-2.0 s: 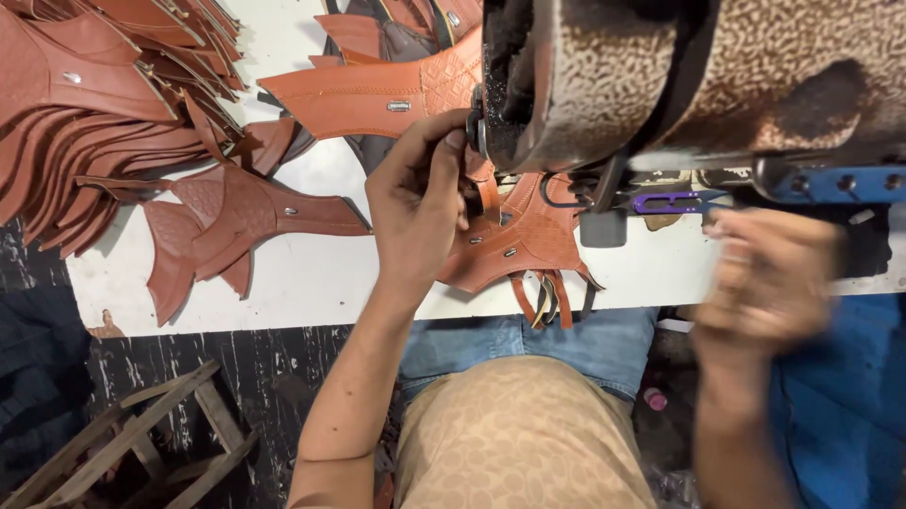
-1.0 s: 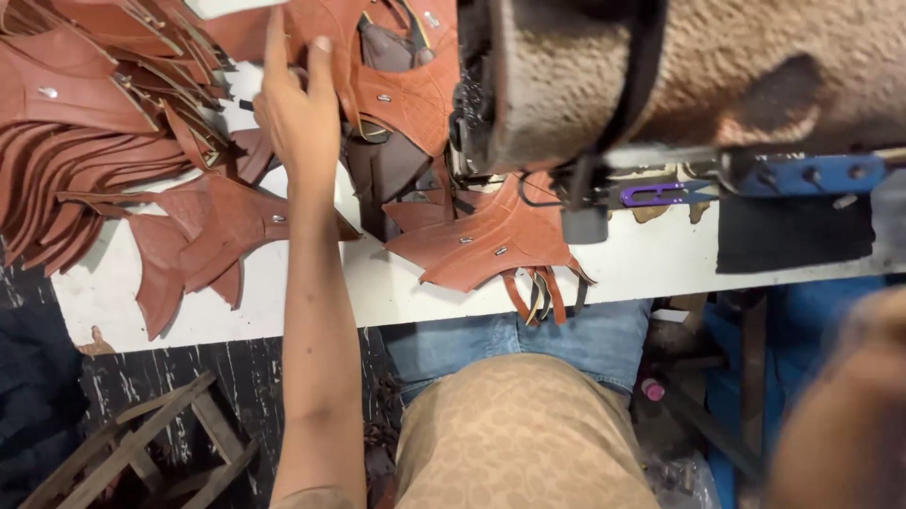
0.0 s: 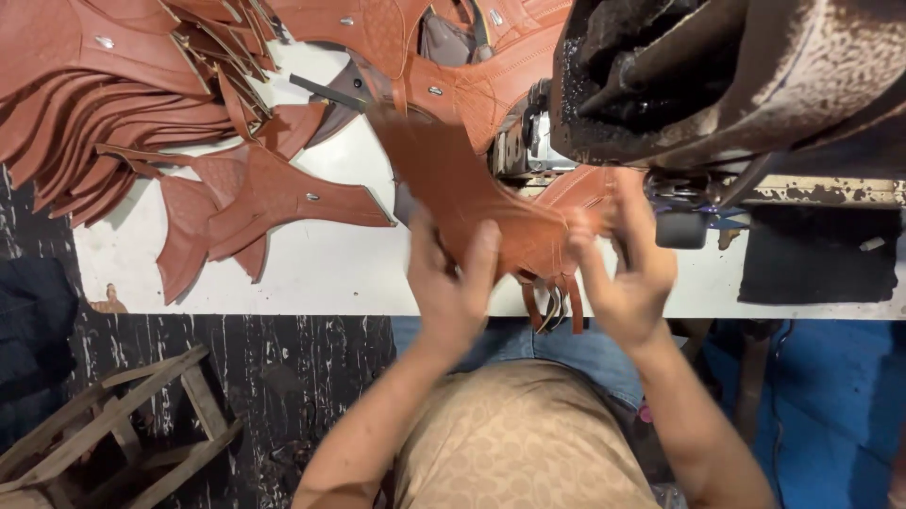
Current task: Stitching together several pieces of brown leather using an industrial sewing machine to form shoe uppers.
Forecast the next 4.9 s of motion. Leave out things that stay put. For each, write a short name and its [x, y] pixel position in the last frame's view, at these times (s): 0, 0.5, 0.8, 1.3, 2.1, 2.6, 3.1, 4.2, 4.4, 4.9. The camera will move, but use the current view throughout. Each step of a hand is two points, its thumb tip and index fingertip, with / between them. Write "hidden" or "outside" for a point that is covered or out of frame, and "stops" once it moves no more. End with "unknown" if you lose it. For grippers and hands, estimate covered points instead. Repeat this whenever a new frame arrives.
brown leather shoe upper: [481, 212] [506, 110] [503, 111] [500, 109] [467, 134] [499, 190] [542, 178] [523, 169] [527, 166] [511, 142]
left hand: [508, 231]/[484, 201] [506, 129]/[554, 12] [503, 121]/[549, 88] [511, 102]/[528, 91] [478, 167]/[493, 148] [498, 234]/[503, 186] [513, 138]/[519, 112] [516, 164]/[511, 118] [511, 137]/[522, 97] [496, 144]/[517, 125]
right hand: [575, 236]/[592, 209] [543, 216]/[563, 172] [535, 217]/[550, 185] [558, 200]/[556, 166] [594, 181]/[547, 138] [551, 234]/[559, 188] [546, 231]/[593, 165] [553, 220]/[560, 173] [543, 211]/[552, 163] [619, 174]/[622, 189]

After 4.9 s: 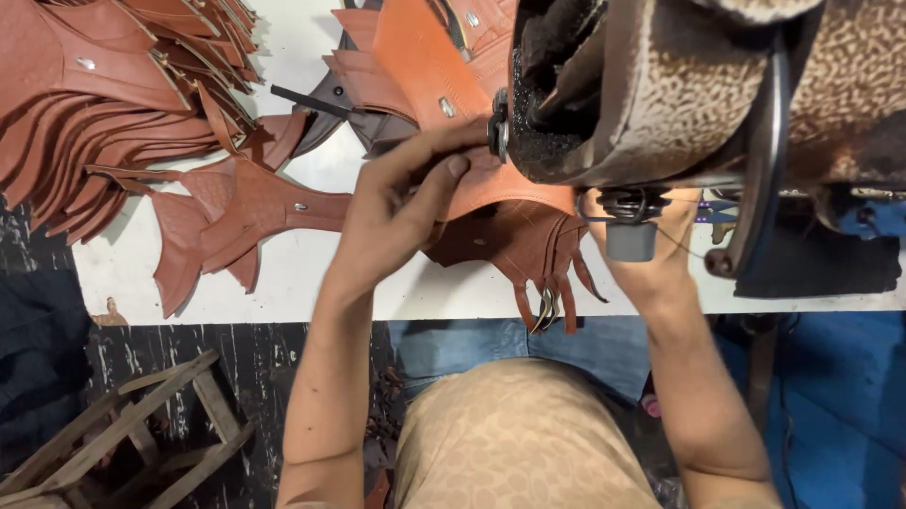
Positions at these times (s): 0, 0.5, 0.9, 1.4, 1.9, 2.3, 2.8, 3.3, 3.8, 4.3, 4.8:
brown leather shoe upper: [478, 153] [457, 122] [468, 92] [479, 85] [364, 21] [344, 72] stops
brown leather shoe upper: hidden [524, 237] [524, 237] [524, 237] [524, 237] [517, 230] [506, 239] [522, 284] [455, 129] [472, 114] [472, 97]
left hand: [460, 157]/[480, 136] [470, 170]/[484, 148] [479, 138]/[496, 116] [496, 142]/[508, 120] [352, 35]/[355, 18] [508, 267]/[483, 236] [510, 281]/[505, 263] [518, 311]/[504, 291] [450, 114]/[424, 28] [493, 95]/[500, 78] [475, 71]/[488, 67]
right hand: [591, 179]/[594, 194] [614, 228]/[626, 216] [630, 250]/[631, 241] unknown

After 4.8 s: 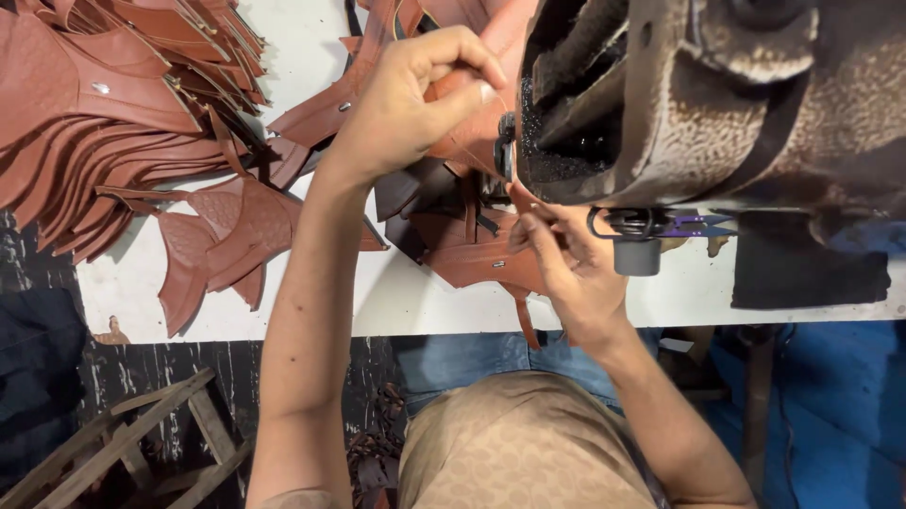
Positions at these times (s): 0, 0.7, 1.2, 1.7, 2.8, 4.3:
brown leather shoe upper: [478, 127] [434, 167] [475, 225] [494, 223] [485, 200] [461, 145]
left hand: [480, 101]/[492, 97] [464, 191]/[486, 174] [489, 268]/[486, 213] [479, 187]/[482, 153] [487, 229]/[473, 185] [480, 186]/[487, 166]
right hand: [529, 225]/[521, 192] [572, 223]/[537, 183] [530, 261]/[534, 219] [502, 268]/[543, 198] [520, 246]/[532, 199] [590, 246]/[601, 237]

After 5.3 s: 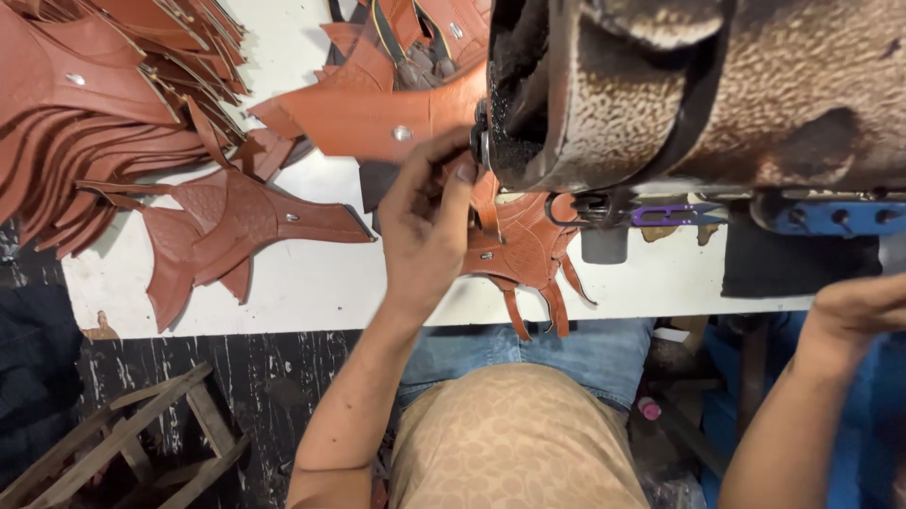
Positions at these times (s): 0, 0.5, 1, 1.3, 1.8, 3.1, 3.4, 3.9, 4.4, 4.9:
brown leather shoe upper: [444, 119] [450, 108] outside [325, 72] stops
brown leather shoe upper: [518, 246] [518, 246] [518, 246] [518, 246] [485, 270] [437, 115] [431, 125] [409, 151] [445, 218] [468, 213]
left hand: [468, 167]/[473, 139] [472, 166]/[471, 127] [380, 41]/[372, 19] [453, 163]/[441, 161] [500, 297]/[473, 280] [460, 124]/[475, 106] [445, 132]/[455, 123] [434, 175]/[451, 159] [449, 226]/[444, 183] [449, 196]/[441, 146]

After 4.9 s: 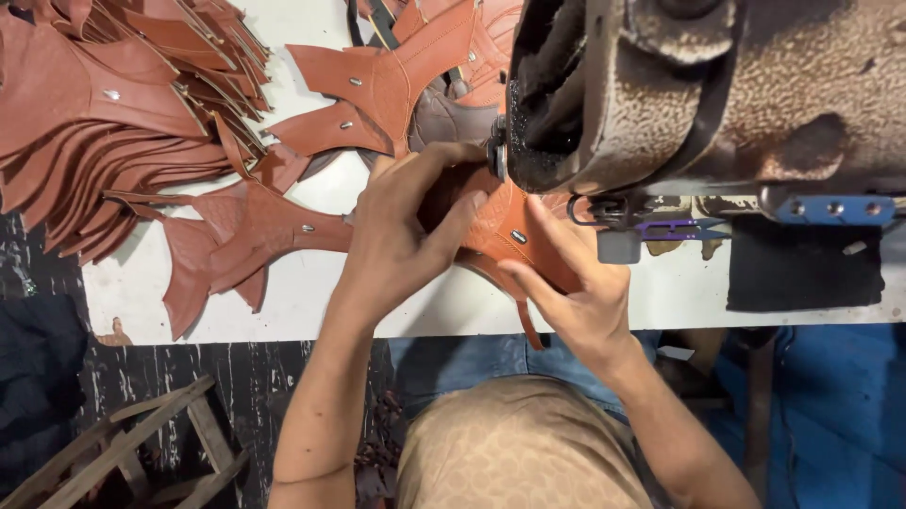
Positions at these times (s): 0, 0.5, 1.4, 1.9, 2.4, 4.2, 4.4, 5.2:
brown leather shoe upper: [498, 212] [478, 170] [485, 164] [483, 153] [456, 136] [438, 110] stops
brown leather shoe upper: hidden hidden hidden hidden [519, 239] [519, 239] [508, 238] [447, 153]
left hand: [481, 196]/[475, 150] [474, 165]/[481, 147] [476, 188]/[472, 146] [448, 139]/[442, 108] [470, 185]/[482, 162] [488, 219]/[456, 175] [521, 278]/[493, 220] [459, 150]/[464, 110]
right hand: [524, 245]/[535, 195] [564, 217]/[529, 192] [512, 232]/[517, 189] [572, 215]/[566, 192] [596, 211]/[613, 213] unknown

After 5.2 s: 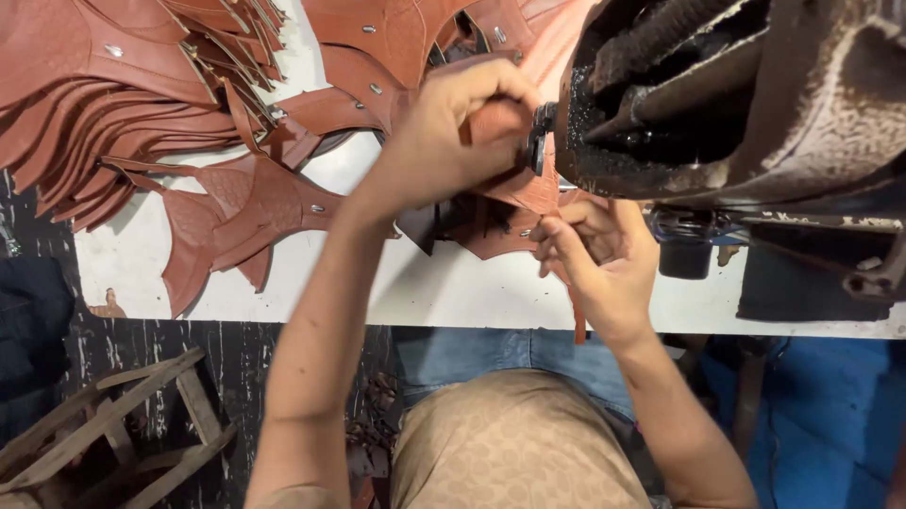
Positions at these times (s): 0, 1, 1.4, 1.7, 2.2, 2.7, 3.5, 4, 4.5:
brown leather shoe upper: [517, 141] [517, 120] [490, 122] [472, 147] [501, 217] [509, 224] [559, 193] [528, 178] [535, 174]
left hand: [516, 138]/[528, 95] [519, 111]/[535, 104] [497, 147]/[518, 137] [497, 191]/[518, 170] [500, 214]/[501, 175] [507, 197]/[505, 146] [517, 155]/[532, 138] [508, 180]/[523, 148] [521, 196]/[514, 147]
right hand: [554, 219]/[558, 205] [550, 222]/[550, 183] [588, 203]/[556, 161] [594, 199]/[560, 157] [535, 256]/[543, 207] [559, 247]/[556, 196] [580, 222]/[596, 180] [561, 216]/[568, 190] [554, 226]/[550, 214]

